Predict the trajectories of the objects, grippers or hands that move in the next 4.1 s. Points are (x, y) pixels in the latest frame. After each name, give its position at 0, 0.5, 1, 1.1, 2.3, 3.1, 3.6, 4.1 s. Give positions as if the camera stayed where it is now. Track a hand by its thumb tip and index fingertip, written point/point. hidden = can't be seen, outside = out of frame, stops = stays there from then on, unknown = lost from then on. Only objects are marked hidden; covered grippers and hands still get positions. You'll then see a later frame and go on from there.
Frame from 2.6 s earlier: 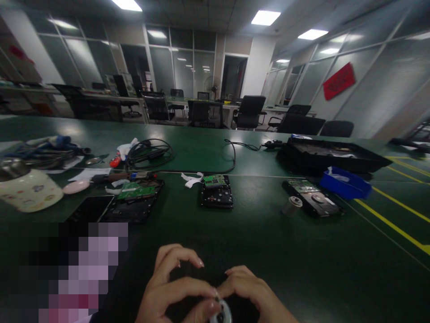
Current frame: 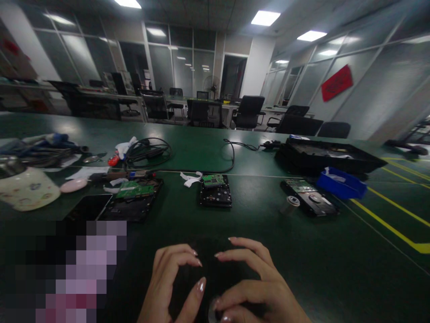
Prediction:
right hand: outside/(216, 315) (223, 321)/(209, 278) outside/(206, 301) outside/(205, 299) outside/(207, 294) (234, 247)/(229, 243) outside/(211, 316) outside/(209, 303)

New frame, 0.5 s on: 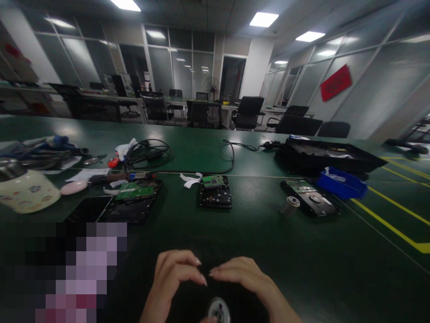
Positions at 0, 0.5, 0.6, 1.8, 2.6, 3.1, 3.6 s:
right hand: (223, 322)/(208, 280) outside/(206, 303) outside/(205, 300) outside/(206, 296) (233, 249)/(228, 244) outside/(211, 318) outside/(209, 305)

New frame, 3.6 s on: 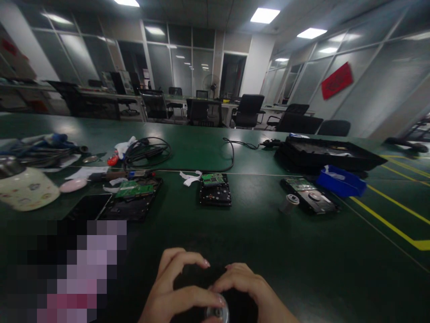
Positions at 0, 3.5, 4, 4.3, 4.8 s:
right hand: outside/(209, 301) (232, 244)/(230, 242) (221, 321)/(217, 310) (223, 314)/(219, 298) (241, 271)/(238, 279)

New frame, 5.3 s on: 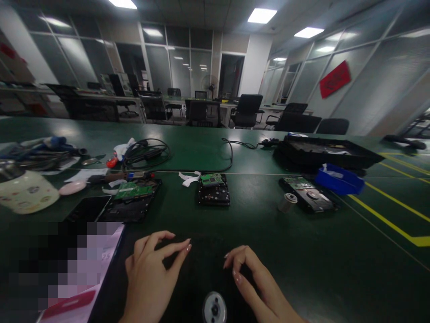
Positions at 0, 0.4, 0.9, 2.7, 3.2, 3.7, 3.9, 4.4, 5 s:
left hand: (187, 247)/(186, 241) (208, 297)/(209, 293) (211, 301)/(216, 302) unknown
right hand: (237, 271)/(236, 279) (232, 272)/(235, 273) (233, 271)/(230, 268) (216, 311)/(210, 295) outside/(204, 288) outside/(208, 298) outside/(205, 298) outside/(208, 299) outside/(208, 291)

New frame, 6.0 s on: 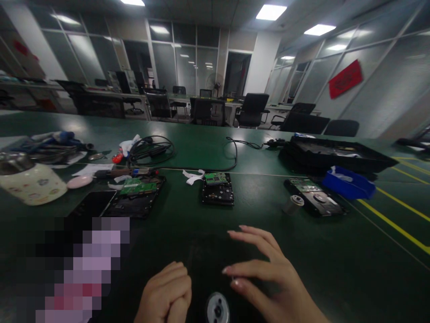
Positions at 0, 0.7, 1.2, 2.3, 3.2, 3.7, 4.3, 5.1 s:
left hand: (180, 282)/(178, 320) (215, 312)/(216, 296) (202, 274)/(208, 266) (216, 311)/(220, 305) (176, 281)/(187, 316) (180, 288)/outside (212, 309)/(215, 291) (196, 249)/(191, 243)
right hand: (232, 279)/(222, 269) outside/(209, 283) outside/(209, 298) outside/(210, 298) (233, 252)/(228, 245) (219, 320)/(210, 311) (241, 288)/(244, 316) (234, 270)/(250, 307)

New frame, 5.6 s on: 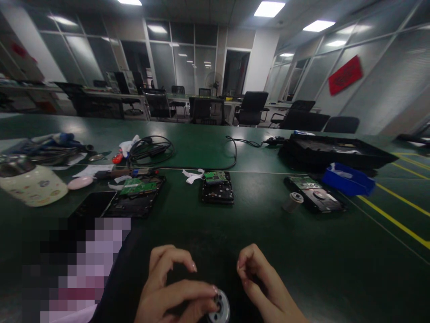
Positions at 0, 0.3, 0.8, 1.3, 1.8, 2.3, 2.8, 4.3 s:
silver cylindrical motor: (219, 307) (220, 307) (218, 308) (218, 307) (217, 300) (217, 300) (214, 296) (217, 285)
left hand: (210, 293)/(213, 288) (220, 305)/(220, 300) (189, 278)/(204, 291) (189, 278)/(198, 301) (190, 268)/(203, 275) (187, 268)/(199, 275) (200, 265)/(209, 274) outside/(214, 314)
right hand: (242, 275)/(240, 274) (243, 281)/(241, 276) (222, 309)/(214, 301) (222, 290)/(216, 286) (231, 249)/(228, 244) (240, 271)/(234, 263) (224, 317)/(213, 308) outside/(216, 306)

